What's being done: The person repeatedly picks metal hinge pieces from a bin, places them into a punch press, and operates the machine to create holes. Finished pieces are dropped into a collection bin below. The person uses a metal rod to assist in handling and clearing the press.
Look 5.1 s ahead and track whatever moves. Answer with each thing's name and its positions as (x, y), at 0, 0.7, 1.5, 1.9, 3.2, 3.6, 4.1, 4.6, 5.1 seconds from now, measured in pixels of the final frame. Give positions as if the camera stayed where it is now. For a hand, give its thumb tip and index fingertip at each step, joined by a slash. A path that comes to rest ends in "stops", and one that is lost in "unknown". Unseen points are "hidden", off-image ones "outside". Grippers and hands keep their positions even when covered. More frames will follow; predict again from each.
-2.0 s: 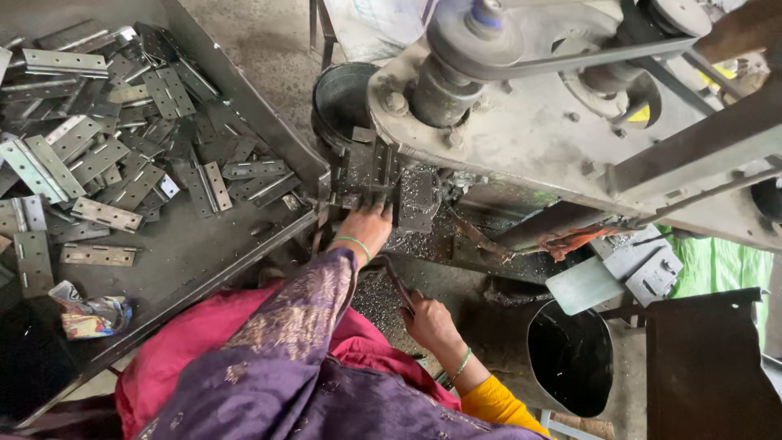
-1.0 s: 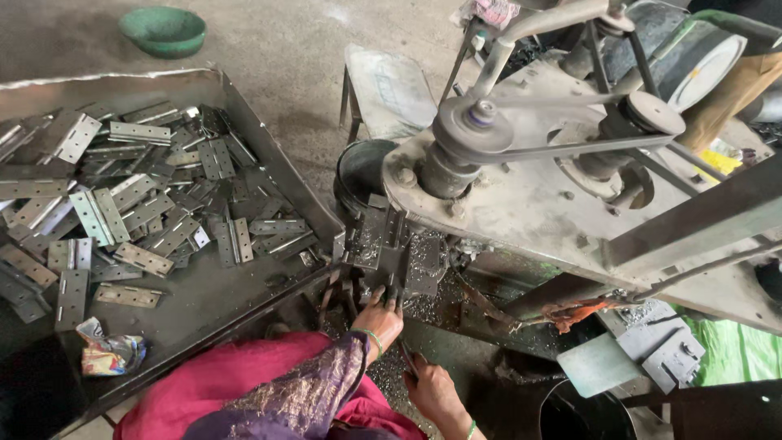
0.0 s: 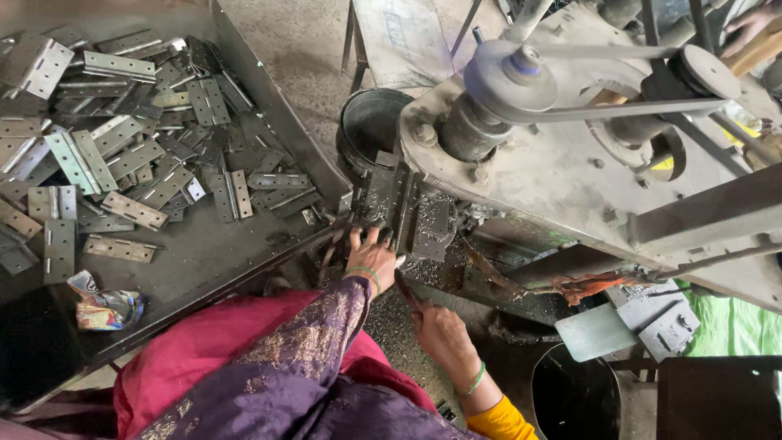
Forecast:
steel butt hinge: (391, 230) (392, 226) (393, 206) (395, 204) (397, 190) (391, 226) (386, 254) (369, 255) (380, 255)
bent metal lever rod: (407, 293) (406, 298) (399, 313) (397, 316) (396, 323) (403, 308) (399, 314) (398, 313) (396, 304)
left hand: (379, 268)/(385, 263) (388, 257)/(388, 260) (379, 247)/(386, 245) (378, 249)/(382, 249) (386, 214)/(391, 216) (372, 266)/(386, 253) (366, 276)/(381, 250) (370, 265)/(369, 257) (376, 258)/(376, 252)
right hand: (416, 313)/(427, 313) (413, 317)/(423, 320) (404, 340)/(416, 336) (404, 348)/(414, 340) (398, 352)/(410, 334) (417, 337)/(422, 328) (416, 345)/(418, 332) (413, 338)/(417, 331) (411, 339)/(416, 325)

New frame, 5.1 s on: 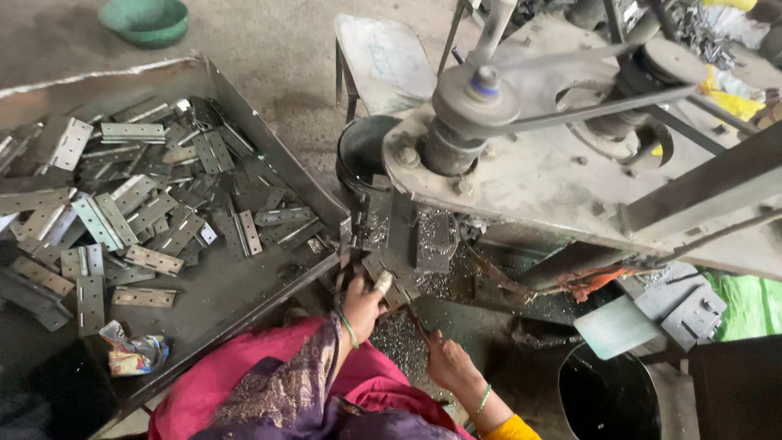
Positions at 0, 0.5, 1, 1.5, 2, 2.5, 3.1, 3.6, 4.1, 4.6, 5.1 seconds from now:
steel butt hinge: (390, 273) (376, 267) (401, 257) stops
bent metal lever rod: (415, 320) (420, 329) (420, 331) (425, 338) (424, 328) (407, 322) stops
left hand: (387, 276)/(386, 270) (377, 271)/(369, 259) (398, 298)/(411, 273) (397, 306)/(411, 263) (399, 321)/(377, 270) (388, 340)/(373, 283) (363, 350)/(356, 280) (352, 349)/(340, 284) (369, 348)/(365, 290) (362, 351)/(390, 328) (356, 353)/(382, 316)
right hand: (435, 354)/(438, 339) (434, 357)/(438, 345) (434, 359)/(440, 343) (432, 359)/(440, 347) (427, 348)/(433, 326) (398, 352)/(397, 317) (349, 361)/(343, 337) (353, 365)/(344, 348) (357, 366)/(349, 342) (359, 364)/(344, 344) (351, 367)/(347, 342)

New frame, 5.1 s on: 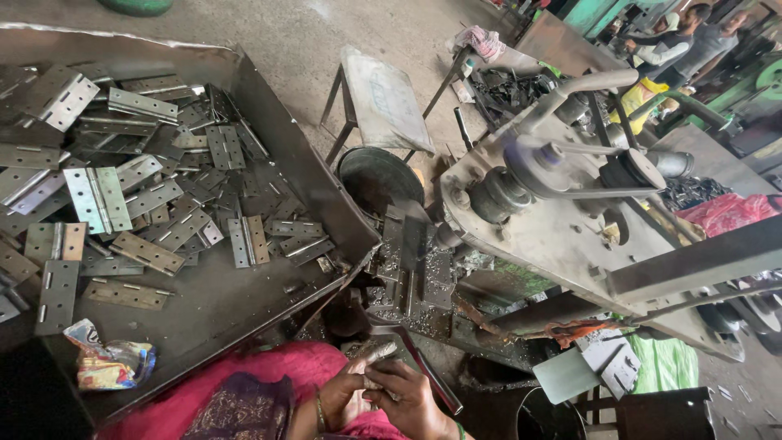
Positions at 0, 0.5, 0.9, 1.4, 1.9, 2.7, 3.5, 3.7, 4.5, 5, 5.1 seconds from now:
bent metal lever rod: (418, 354) (418, 354) (415, 352) (411, 346) (423, 333) stops
left hand: (373, 382)/(391, 346) (381, 373)/(379, 326) (358, 331)/(355, 310) (339, 318)/(347, 308) (354, 320)/(356, 306) (358, 317)/(356, 297) (355, 323)/(356, 298) (355, 326)/(354, 301) stops
right hand: (367, 396)/(367, 370) (384, 396)/(382, 362) (432, 370)/(439, 348) (421, 373)/(419, 347) (439, 358)/(443, 344) (439, 346)/(443, 335) stops

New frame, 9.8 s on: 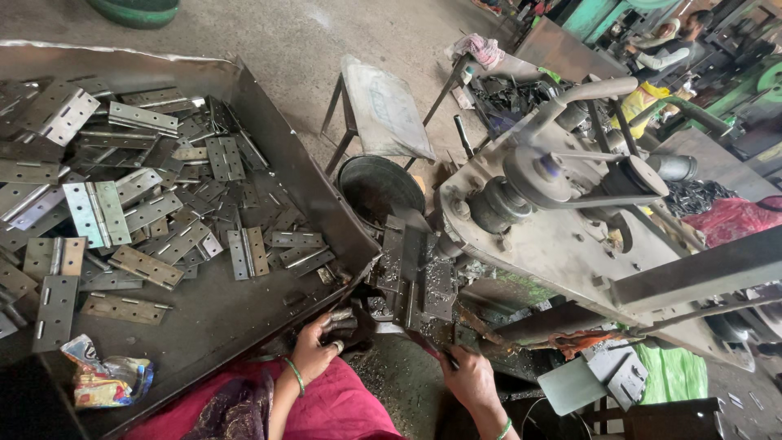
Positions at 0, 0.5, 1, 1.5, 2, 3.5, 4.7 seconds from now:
left hand: (343, 342)/(347, 313) (346, 343)/(350, 314) (346, 344)/(348, 316) (345, 345)/(348, 313) (342, 342)/(345, 310) (339, 346)/(337, 309) (382, 342)/(388, 319)
right hand: (442, 356)/(451, 355) (442, 355)/(450, 352) (441, 356)/(450, 351) (440, 355)/(449, 349) (441, 356)/(449, 351) (437, 352)/(447, 348) (428, 370)/(443, 371)

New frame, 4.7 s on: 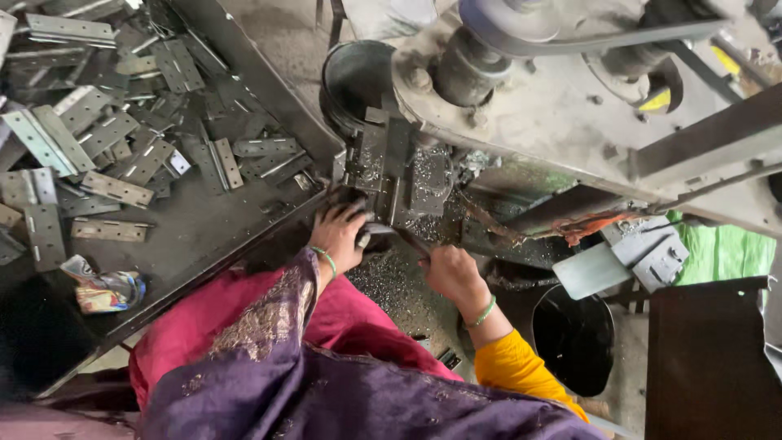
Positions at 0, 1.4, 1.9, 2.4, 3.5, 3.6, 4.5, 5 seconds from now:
steel butt hinge: (386, 200) (395, 171) (396, 155) (398, 154) (397, 147) (396, 143) hidden hidden
bent metal lever rod: (413, 242) (409, 267) (407, 270) (407, 268) (406, 282) (405, 280) (417, 263) (418, 258)
left hand: (366, 238)/(370, 215) (391, 202)/(392, 200) (385, 187)/(395, 176) (387, 185)/(390, 189) (391, 169)/(397, 161) (392, 168)/(394, 163) (291, 197)/(274, 160) (287, 179)/(278, 155)
right hand: (420, 262)/(437, 262) (420, 297)/(428, 287) (421, 302)/(427, 290) (421, 301)/(427, 289) (412, 304)/(419, 290) (410, 305)/(417, 291) (433, 293)/(437, 278) (424, 275)/(427, 255)

